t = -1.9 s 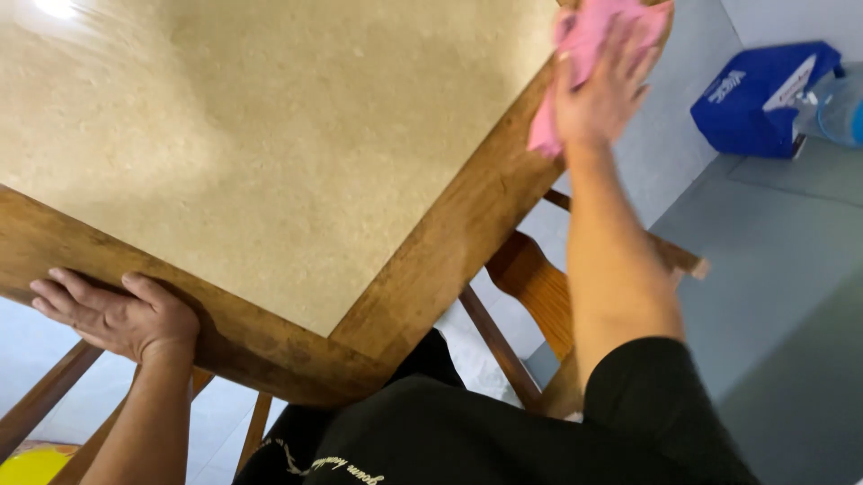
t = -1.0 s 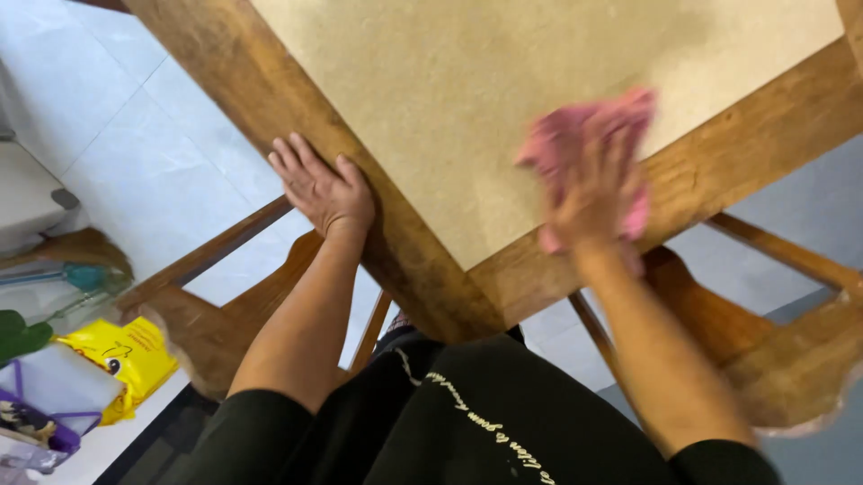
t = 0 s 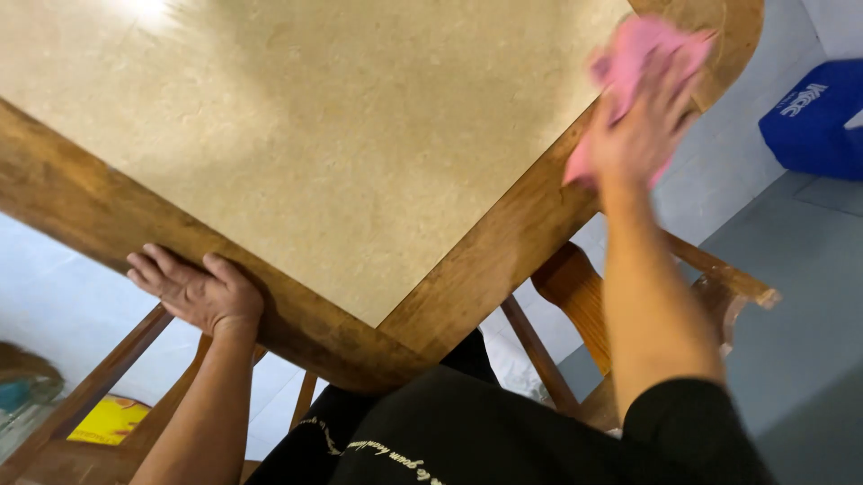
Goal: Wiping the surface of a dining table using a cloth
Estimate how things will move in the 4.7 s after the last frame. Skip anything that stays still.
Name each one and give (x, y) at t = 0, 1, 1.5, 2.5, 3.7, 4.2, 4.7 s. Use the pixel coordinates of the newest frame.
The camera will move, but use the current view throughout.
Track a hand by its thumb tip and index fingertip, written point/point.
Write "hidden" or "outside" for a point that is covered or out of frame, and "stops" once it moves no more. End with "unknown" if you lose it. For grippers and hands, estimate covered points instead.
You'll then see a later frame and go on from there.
pink cloth: (641, 84) (391, 201) (395, 308) hidden (504, 209) (678, 36) (536, 175)
left hand: (207, 258)/(147, 248) (211, 249)/(150, 240) (294, 261)/(273, 215) (286, 269)/(264, 225) (293, 262)/(272, 211) (288, 263)/(270, 221) (291, 264)/(273, 219)
right hand: (614, 86)/(665, 49) (361, 223)/(362, 172) (377, 322)/(360, 285) unknown

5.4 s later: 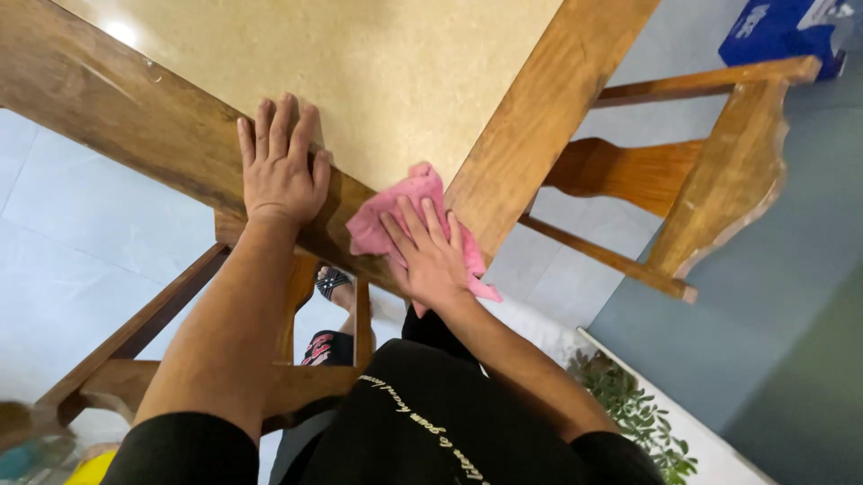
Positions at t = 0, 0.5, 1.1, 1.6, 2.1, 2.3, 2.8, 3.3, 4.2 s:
pink cloth: (415, 232) (427, 228) (400, 221) (230, 124) (246, 146) (315, 184) outside (314, 163) (333, 49)
left hand: (325, 153)/(309, 102) (325, 151)/(308, 103) (258, 186)/(263, 156) outside outside outside outside outside outside
right hand: (386, 251)/(381, 211) (397, 244)/(411, 201) (366, 234)/(383, 186) (177, 134)/(204, 85) (214, 148)/(250, 113) (288, 157)/(339, 145) outside (290, 148)/(339, 134) (297, 38)/(355, 25)

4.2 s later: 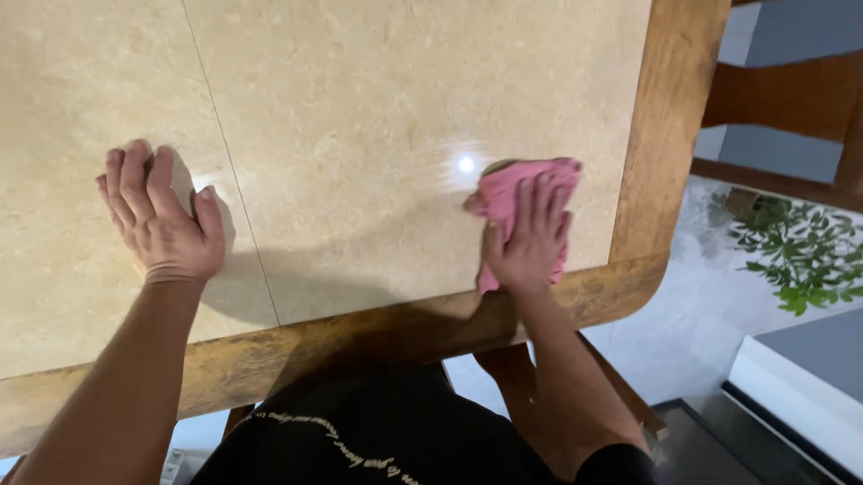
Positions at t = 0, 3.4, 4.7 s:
pink cloth: (523, 213) outside (501, 3)
right hand: (491, 221)/(524, 181) outside/(482, 33) outside/(455, 12)

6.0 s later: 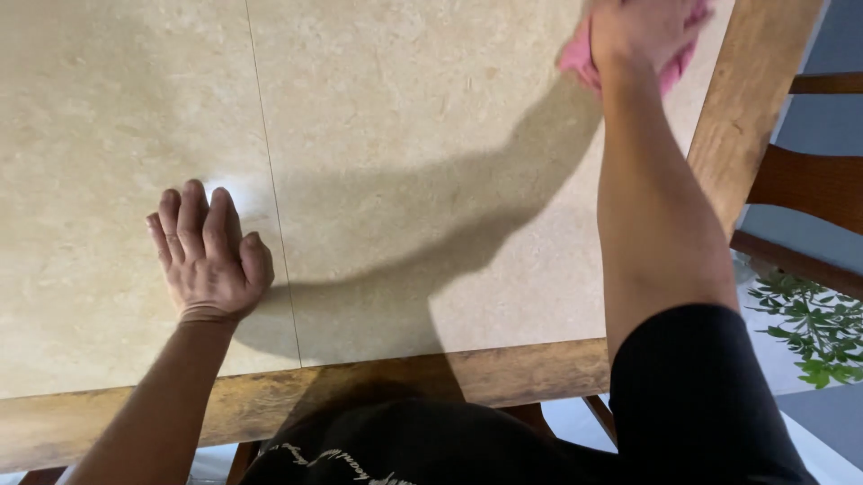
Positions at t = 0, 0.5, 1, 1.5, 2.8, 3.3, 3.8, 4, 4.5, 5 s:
pink cloth: (639, 34) (512, 63) (538, 225) (565, 86) hidden (476, 320) (611, 238) (527, 261) (548, 314) (558, 305)
right hand: outside (460, 60)/(469, 62) (509, 227)/(539, 186) (504, 77)/(524, 71) unknown

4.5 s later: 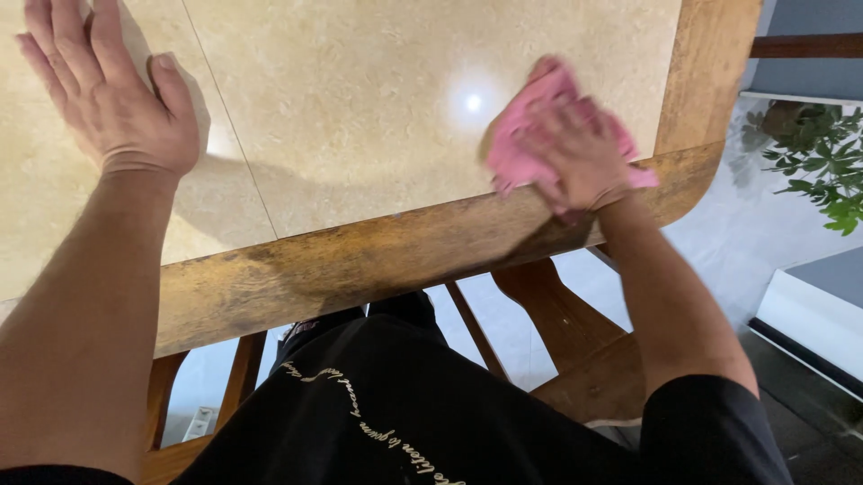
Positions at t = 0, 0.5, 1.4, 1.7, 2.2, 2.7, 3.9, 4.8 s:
pink cloth: (556, 137) (566, 123) (587, 95) outside (405, 209) (621, 90) (603, 126) (442, 236)
left hand: (159, 57)/outside (145, 46)/outside (175, 48)/outside (171, 53)/outside (167, 48)/outside (162, 44)/outside (175, 53)/outside (176, 43)/outside

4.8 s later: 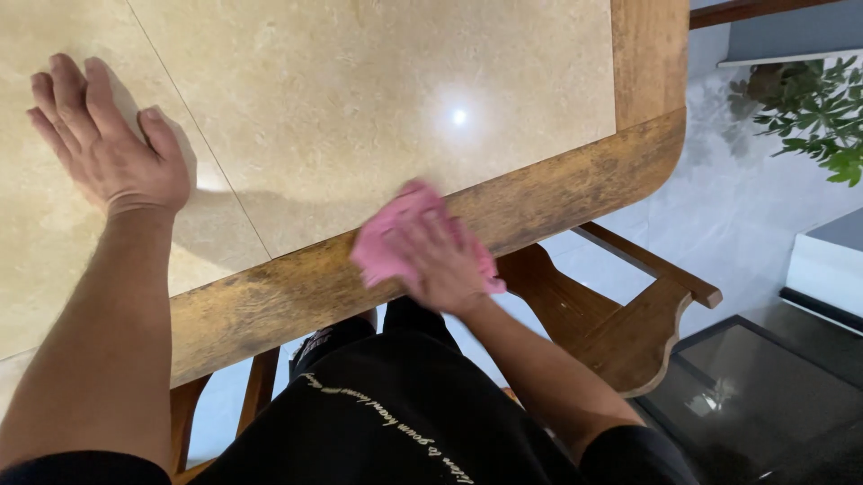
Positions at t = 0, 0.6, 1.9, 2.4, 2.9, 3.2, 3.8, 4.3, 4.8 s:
pink cloth: (418, 242) (530, 69) (470, 36) outside outside (324, 43) outside outside (342, 50)
left hand: (148, 106)/(93, 60) (149, 113)/(91, 64) (149, 114)/(94, 71) (161, 122)/(110, 81) (172, 124)/(115, 81) (169, 123)/(108, 74) (158, 119)/(106, 77) (164, 122)/(105, 73) (165, 120)/(103, 67)
right hand: (400, 266)/(394, 227) (496, 56)/(541, 22) (416, 38)/outside outside outside (312, 89)/(262, 23) outside outside (330, 87)/(287, 25)

